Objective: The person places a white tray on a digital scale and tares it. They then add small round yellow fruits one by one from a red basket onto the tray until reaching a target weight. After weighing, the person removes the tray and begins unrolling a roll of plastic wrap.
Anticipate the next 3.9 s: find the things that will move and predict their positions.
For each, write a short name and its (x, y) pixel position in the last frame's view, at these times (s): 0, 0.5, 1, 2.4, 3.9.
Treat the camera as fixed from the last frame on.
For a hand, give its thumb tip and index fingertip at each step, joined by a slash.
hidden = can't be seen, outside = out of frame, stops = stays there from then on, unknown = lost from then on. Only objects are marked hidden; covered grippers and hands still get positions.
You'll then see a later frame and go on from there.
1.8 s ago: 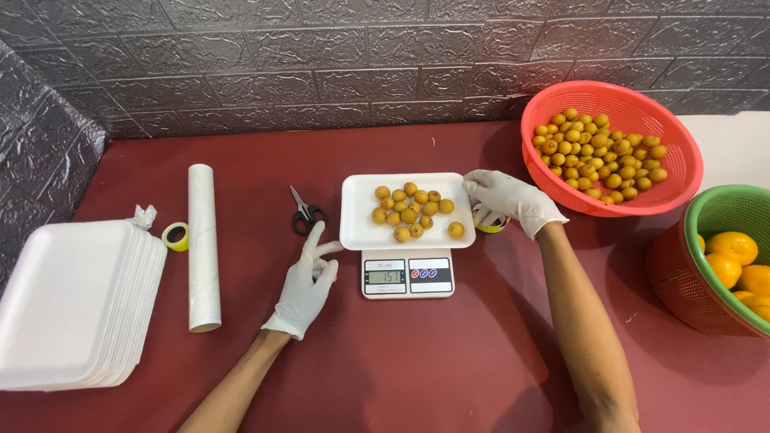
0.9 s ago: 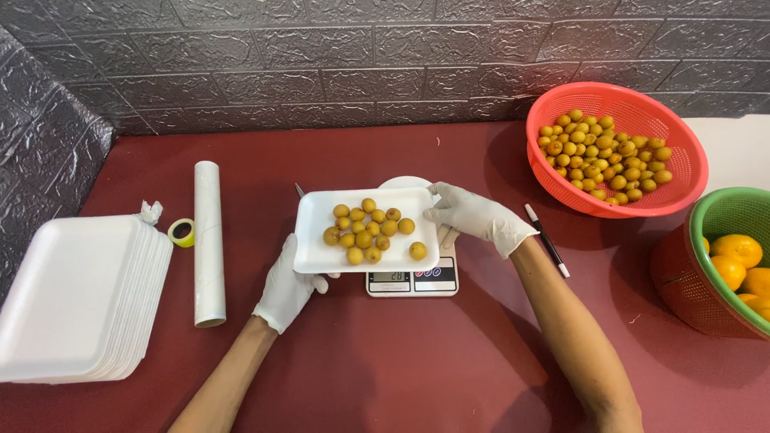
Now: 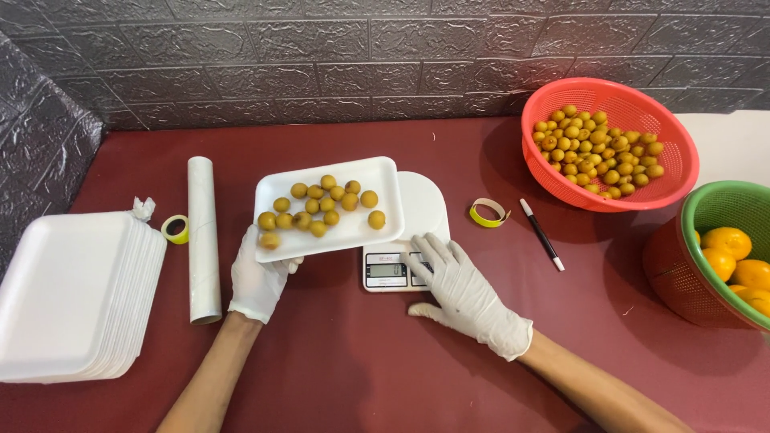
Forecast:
white foam tray: (328, 209) (333, 210) (325, 207) (403, 253) (397, 259)
bunch of small round yellow fruits: (319, 208) (315, 211) (307, 208) (391, 251) (381, 262)
white digital kitchen scale: (407, 233) (407, 189) (406, 173) (408, 151) (408, 151)
left hand: (258, 222)/(283, 231) (260, 224)/(283, 230) (251, 222)/(272, 230) (333, 252)/(344, 256) (373, 305)/(366, 238)
right hand: (412, 313)/(400, 250) (419, 246)/(422, 195) (419, 226)/(418, 203) (459, 231)/(454, 212) (389, 302)/(378, 233)

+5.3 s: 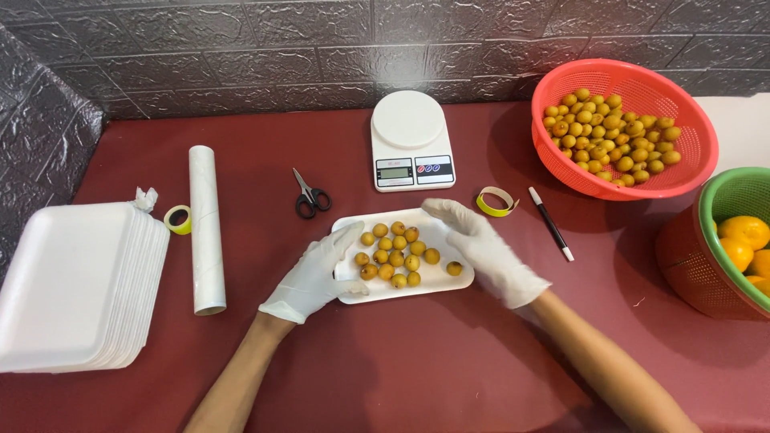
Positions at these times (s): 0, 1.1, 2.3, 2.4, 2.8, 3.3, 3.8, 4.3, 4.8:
white foam tray: (402, 255) (402, 255) (402, 255) (402, 255) (402, 255) (403, 254) (427, 265) (454, 269) (464, 269)
bunch of small round yellow fruits: (396, 254) (386, 259) (395, 253) (395, 253) (398, 252) (402, 254) (428, 260) (459, 263) (463, 262)
left hand: (367, 294)/(365, 226) (374, 288)/(374, 227) (371, 284)/(363, 245) (372, 285)/(365, 247) (360, 275)/(350, 237) (337, 257)/(332, 221) (364, 278)/(360, 252) (383, 300)/(393, 288) (404, 310)/(419, 301)
right hand: (452, 244)/(425, 202) (392, 307)/(375, 224) (399, 292)/(391, 217) (399, 288)/(391, 218) (445, 219)/(444, 189) (463, 263)/(475, 218) (495, 253)/(490, 234) (507, 225)/(506, 213) (511, 254)/(508, 225)

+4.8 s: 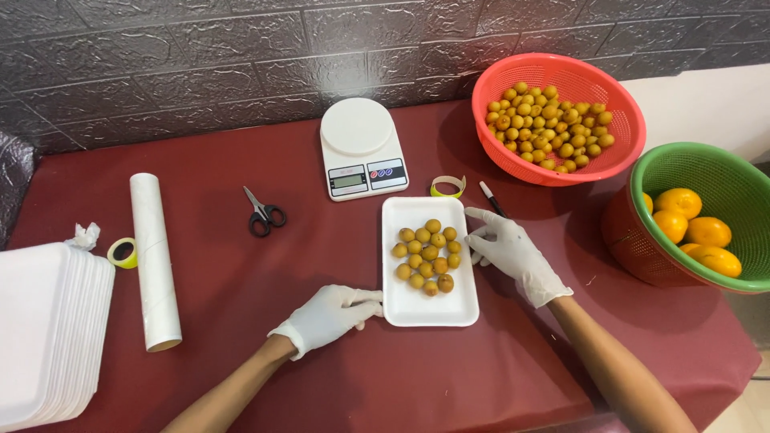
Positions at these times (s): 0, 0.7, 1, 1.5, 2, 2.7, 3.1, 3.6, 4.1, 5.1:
white foam tray: (428, 261) (478, 253) (485, 258) stops
bunch of small round yellow fruits: (427, 255) (475, 247) (483, 253) stops
white digital kitchen scale: (362, 149) (362, 149) (362, 149) (361, 147) (378, 148) (383, 148) (411, 161) (429, 134) (416, 157) (416, 157)
roll of plastic wrap: (154, 262) (154, 262) (154, 262) (154, 262) (154, 262) (154, 262) (154, 262) (154, 262) (154, 262) (187, 236)
left hand: (372, 308)/(388, 297) (438, 315)/(447, 304) (376, 235)/(374, 233) (358, 204)/(328, 162) (349, 201)/(335, 147) (418, 184)/(346, 129) (390, 215)/(392, 140) (393, 167)/(391, 127) (381, 175)/(370, 178) (221, 286)/(198, 273)
right hand: (472, 242)/(468, 214) (515, 229)/(508, 207) (516, 231)/(509, 212) (511, 233)/(511, 218) (512, 233)/(511, 217) (506, 233)/(505, 214) (510, 236)/(510, 215) (522, 246)/(521, 225) (530, 245)/(532, 224) (384, 292)/(373, 272)

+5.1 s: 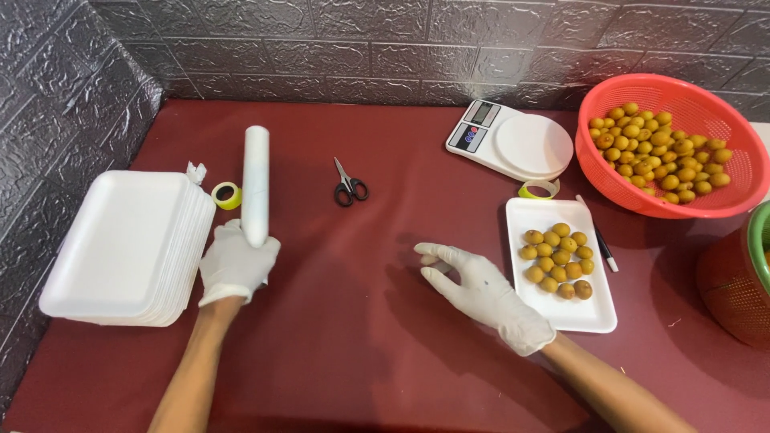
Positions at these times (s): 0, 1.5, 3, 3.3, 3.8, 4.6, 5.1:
roll of plastic wrap: (255, 192) (384, 251) (354, 234) (351, 237) (359, 243) (359, 297) (365, 245)
left hand: (273, 246)/(252, 232) (385, 268)/(381, 251) (374, 262)/(355, 241) (375, 261)/(352, 237) (368, 259)/(360, 232) (355, 254)/(395, 275) (362, 264)/(372, 250)
right hand: (428, 274)/(418, 254) (398, 276)/(399, 276) (401, 283)/(397, 287) (404, 283)/(400, 287) (414, 266)/(405, 264) (411, 282)/(404, 252) (388, 299)/(401, 270)

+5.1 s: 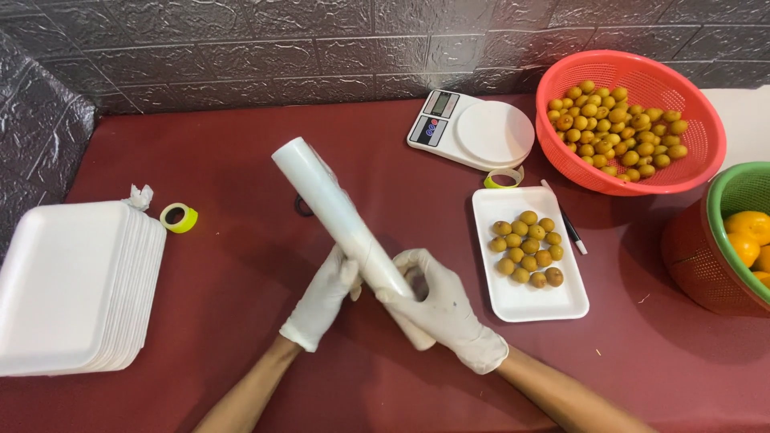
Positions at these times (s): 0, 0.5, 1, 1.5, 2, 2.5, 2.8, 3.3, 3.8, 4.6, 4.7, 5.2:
roll of plastic wrap: (354, 241) (384, 281) (387, 287) (370, 282) (372, 272) (372, 271) (355, 261) (350, 248) (357, 247) (306, 230) stops
left hand: (353, 260)/(364, 245) (389, 280)/(390, 270) (391, 287)/(387, 278) (370, 273)/(384, 276) (377, 275)/(377, 271) (376, 272)/(377, 273) (351, 257)/(357, 257) (362, 262)/(350, 253) (370, 267)/(358, 254) (316, 242)/(315, 242) (323, 242)/(317, 242) (313, 242)/(319, 230)
right hand: (381, 295)/(393, 264) (396, 258)/(394, 256) (404, 257)/(398, 267) (404, 253)/(400, 262) (386, 279)/(383, 287) (386, 279)/(383, 291) (388, 267)/(379, 283) (371, 287)/(372, 291) (377, 286)/(372, 299) (366, 298)/(369, 293) (367, 299)/(369, 294) (381, 290)/(377, 296)

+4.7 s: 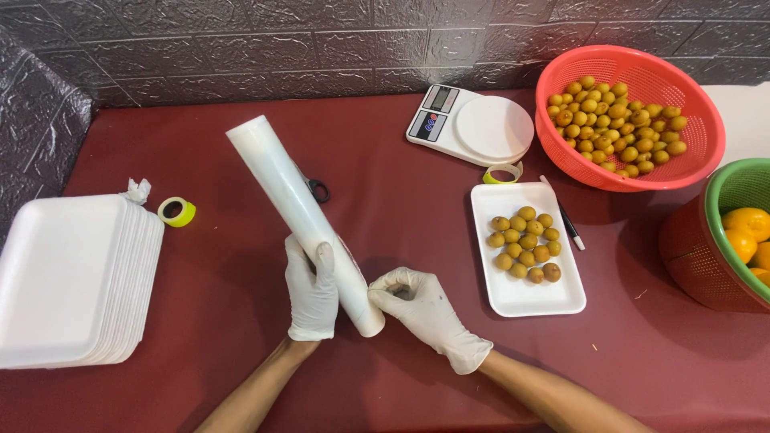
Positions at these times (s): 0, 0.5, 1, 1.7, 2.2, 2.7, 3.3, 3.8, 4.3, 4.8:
roll of plastic wrap: (307, 226) (310, 231) (321, 244) (375, 278) (364, 295) (362, 290) (347, 268) (355, 262) (336, 243) (324, 235)
left hand: (324, 239)/(318, 238) (314, 239)/(320, 227) (314, 224)/(342, 219) (379, 269)/(382, 251) (363, 277)/(381, 278) (371, 293)/(378, 279) (354, 262)/(365, 260) (362, 264)/(359, 226) (334, 241)/(331, 209) (324, 234)/(315, 202)
right hand: (368, 297)/(370, 291) (382, 288)/(379, 293) (388, 263)/(375, 258) (389, 263)/(396, 257) (424, 224)/(404, 226) (434, 226)/(430, 231) (393, 267)/(369, 272) (372, 292)/(369, 290) (386, 273)/(377, 269) (359, 320)/(363, 322)

